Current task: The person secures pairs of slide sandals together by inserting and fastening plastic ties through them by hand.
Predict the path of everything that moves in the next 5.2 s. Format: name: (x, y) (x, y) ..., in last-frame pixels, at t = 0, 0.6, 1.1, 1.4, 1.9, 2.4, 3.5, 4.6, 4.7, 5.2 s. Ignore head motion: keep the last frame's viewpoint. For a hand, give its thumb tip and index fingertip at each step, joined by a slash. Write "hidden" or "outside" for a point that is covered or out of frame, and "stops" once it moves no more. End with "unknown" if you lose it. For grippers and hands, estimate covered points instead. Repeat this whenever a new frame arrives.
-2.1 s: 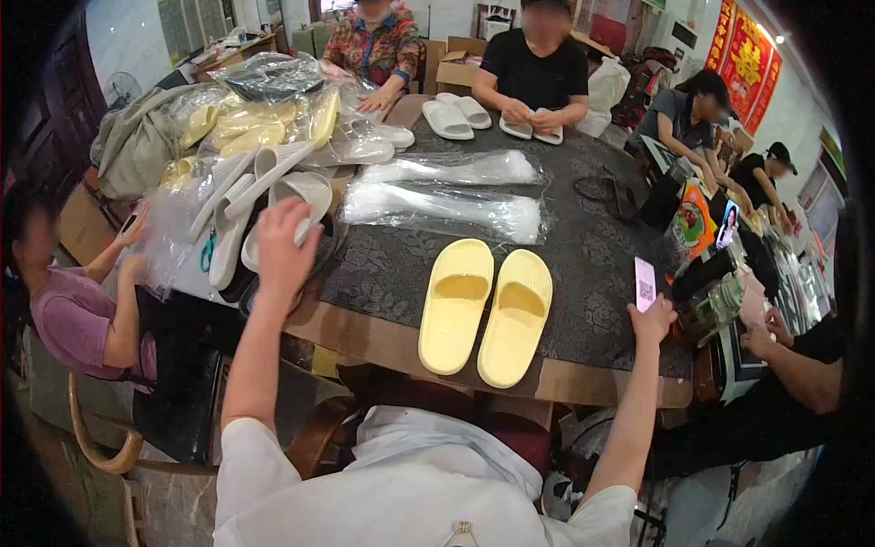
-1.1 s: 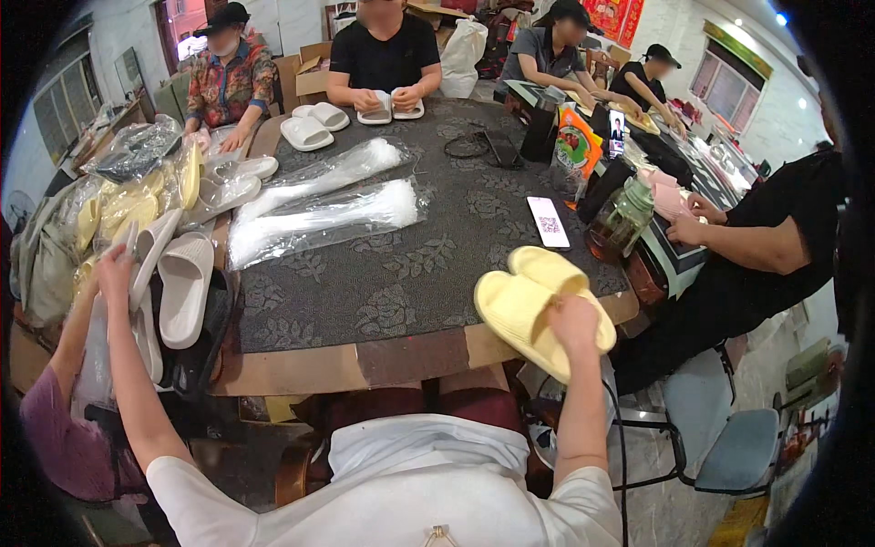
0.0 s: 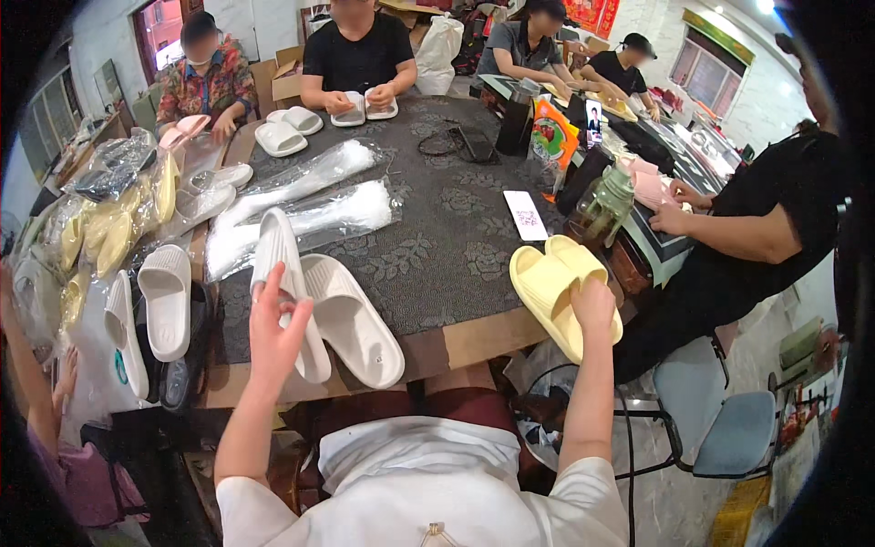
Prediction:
pair of yellow slide sandals: (565, 293) (555, 275) stops
pair of light grey slide sandals: (323, 308) (327, 311) (330, 311) (328, 310) (329, 313) (333, 317) (359, 309) stops
left hand: (306, 305)/(283, 266) (297, 308)/(291, 282) (301, 312)/(294, 284) (298, 310)/(291, 283) (303, 308)/(295, 281) (311, 315)/(301, 285) (357, 324)/(347, 292) (335, 239)/(333, 242) (329, 233)/(332, 233) (339, 242)/(342, 241)
right hand: (575, 287)/(586, 289) (506, 218)/(540, 191) (510, 212)/(545, 193) (508, 211)/(540, 190) (505, 248)/(520, 210) (474, 299)/(475, 268) (399, 348)/(432, 285) (354, 235)/(356, 235) (359, 226)/(359, 225) (350, 237)/(353, 236)

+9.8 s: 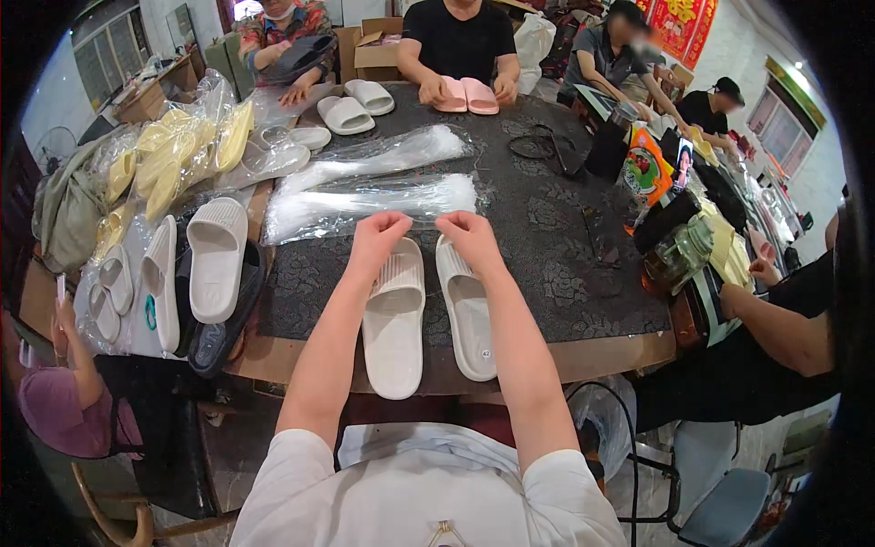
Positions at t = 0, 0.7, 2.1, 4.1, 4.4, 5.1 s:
pair of light grey slide sandals: (428, 312) (436, 315) (593, 330) (608, 314) stops
pair of white slide sandals: (195, 267) (195, 267) (341, 295) (426, 311) (427, 315) hidden
left hand: (412, 223)/(413, 226) (391, 222)/(368, 187) (311, 292)/(312, 266) (433, 463)/(426, 411) outside/(618, 523) outside/(694, 304)
right hand: (439, 223)/(438, 223) (455, 290)/(477, 279) (604, 317)/(610, 314) (478, 298)/(470, 280) (480, 307)/(482, 294) (491, 306)/(497, 309)

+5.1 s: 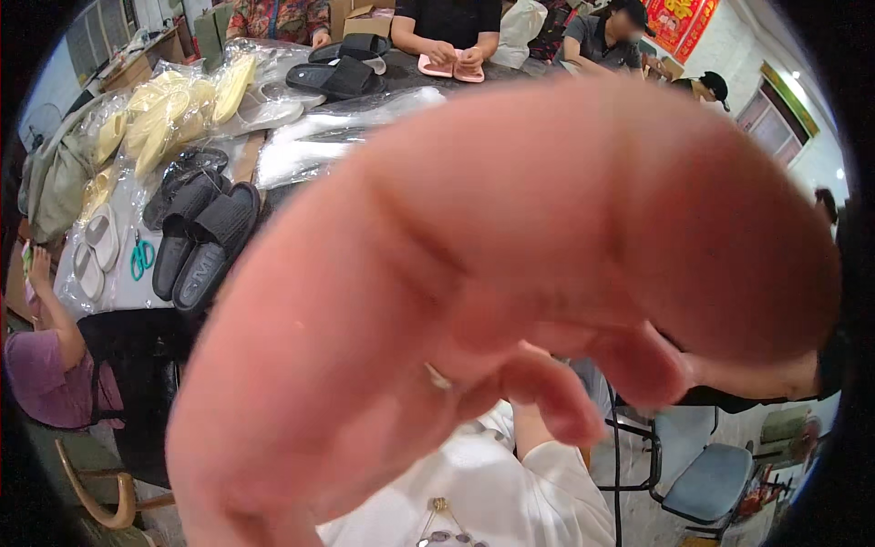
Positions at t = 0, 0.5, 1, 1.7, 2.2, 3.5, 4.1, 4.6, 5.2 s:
pair of white slide sandals: hidden hidden (412, 256) (412, 256) (412, 256) (412, 256) (405, 255) (490, 271) (599, 247)
pair of black slide sandals: (202, 243) (202, 243) (202, 243) (202, 243) (202, 243) (202, 243) (212, 234) (261, 248) (416, 282)
left hand: (756, 321)/(650, 121) (426, 524)/(395, 97) (413, 257)/(421, 243) (416, 234)/(414, 224) (415, 234)/(414, 227) (360, 223)/(357, 199) (197, 222)/(186, 188) (245, 233)/(244, 215) (407, 257)/(408, 247)
right hand: (478, 242)/(484, 245) (440, 263)/(439, 256) (434, 269)/(437, 261) (435, 228)/(436, 223) (433, 232)/(436, 230) (418, 249)/(428, 244) (402, 240)/(431, 245) (517, 264)/(522, 261) (624, 231)/(634, 228)

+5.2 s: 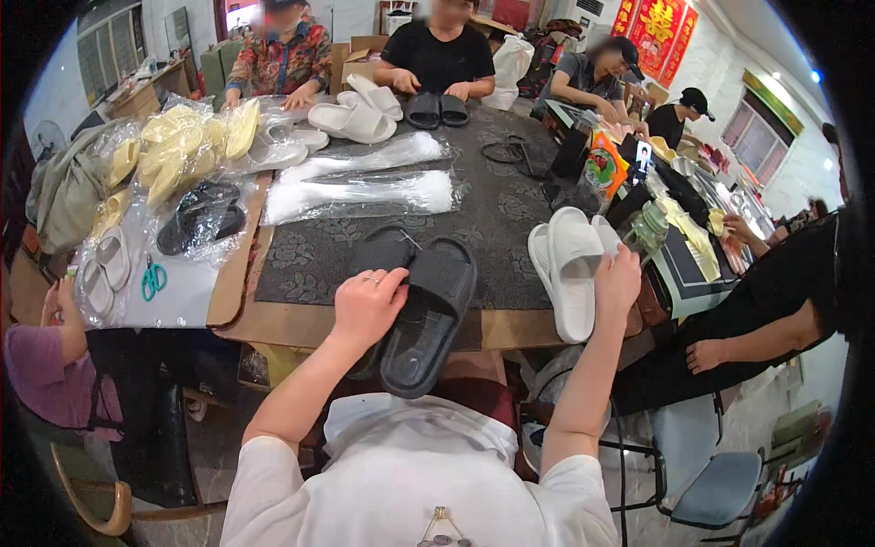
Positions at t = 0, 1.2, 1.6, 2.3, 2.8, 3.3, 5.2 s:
pair of white slide sandals: (581, 269) (678, 218) stops
left hand: (401, 286)/(401, 276) (407, 230)/(408, 231) (408, 235)/(409, 234) (408, 236)/(409, 237) (405, 232)/(406, 233) stops
right hand: (603, 251)/(614, 247) (429, 231)/(433, 233) (422, 237)/(425, 234) (421, 238)/(425, 235) (430, 235)/(431, 231) stops

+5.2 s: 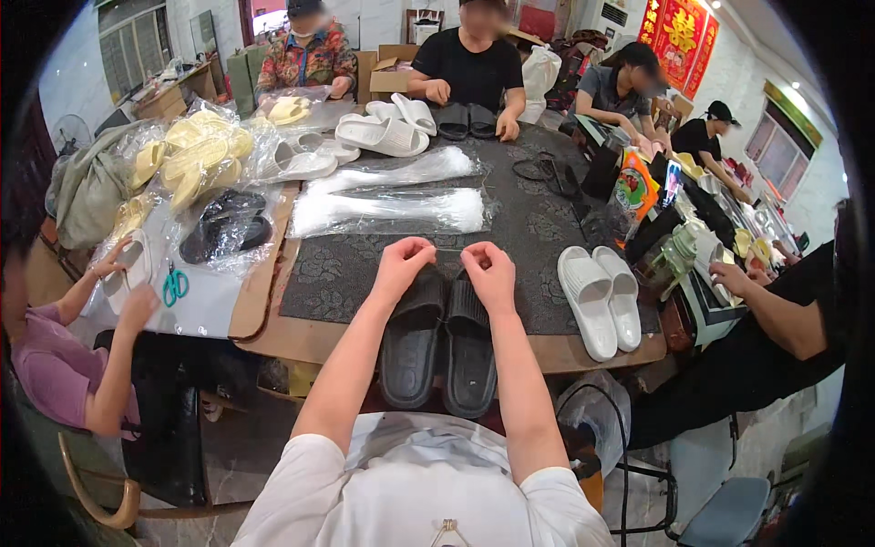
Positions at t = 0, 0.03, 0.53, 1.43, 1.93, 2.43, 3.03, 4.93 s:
pair of black slide sandals: (439, 341) (439, 341) (439, 341) (439, 341) (439, 341) (443, 337) (424, 319) (607, 280)
pair of off-white slide sandals: hidden hidden hidden (239, 268) (239, 268) (239, 268) (257, 265) (417, 345)
left hand: (434, 251)/(435, 251) (433, 250)/(434, 250) (439, 257)/(440, 255) (432, 250)/(433, 250) (413, 239)/(417, 239) (405, 251)/(400, 239) (249, 263)/(249, 233) unknown
right hand: (461, 258)/(464, 256) (461, 260)/(464, 257) (452, 263)/(456, 259) (465, 254)/(468, 253) (461, 315)/(476, 311) (439, 332)/(465, 330) (416, 331)/(442, 316) (421, 265)/(432, 267)

